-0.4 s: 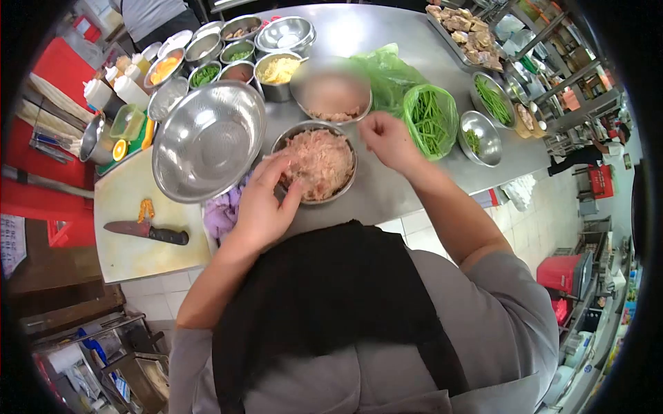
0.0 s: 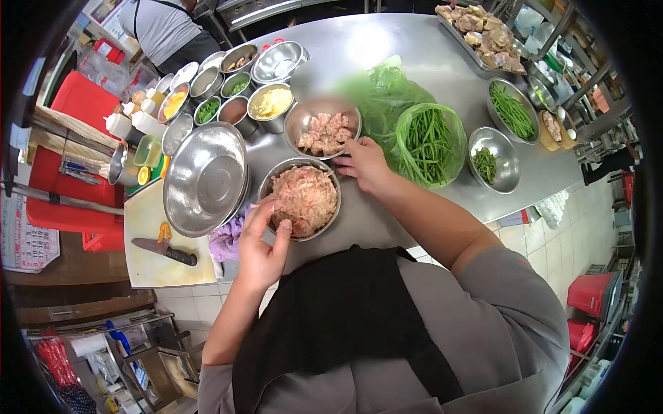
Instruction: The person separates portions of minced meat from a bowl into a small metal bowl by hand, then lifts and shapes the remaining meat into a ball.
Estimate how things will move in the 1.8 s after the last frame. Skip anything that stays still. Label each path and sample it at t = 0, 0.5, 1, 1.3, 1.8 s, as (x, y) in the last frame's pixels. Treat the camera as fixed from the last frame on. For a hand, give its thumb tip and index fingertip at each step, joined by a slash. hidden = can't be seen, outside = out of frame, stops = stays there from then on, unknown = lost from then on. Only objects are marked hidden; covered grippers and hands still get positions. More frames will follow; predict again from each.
small metal bowl with meat portions: (322, 126) (349, 26) (344, 34) stops
left hand: (284, 224)/(278, 204) (274, 218)/(266, 198) (250, 247)/(242, 233) (267, 227)/(250, 210) (290, 228)/(269, 200)
right hand: (344, 139)/(347, 143) (379, 36)/(380, 42) (380, 40)/(378, 45) (361, 101)/(355, 106) (330, 182)/(324, 172)

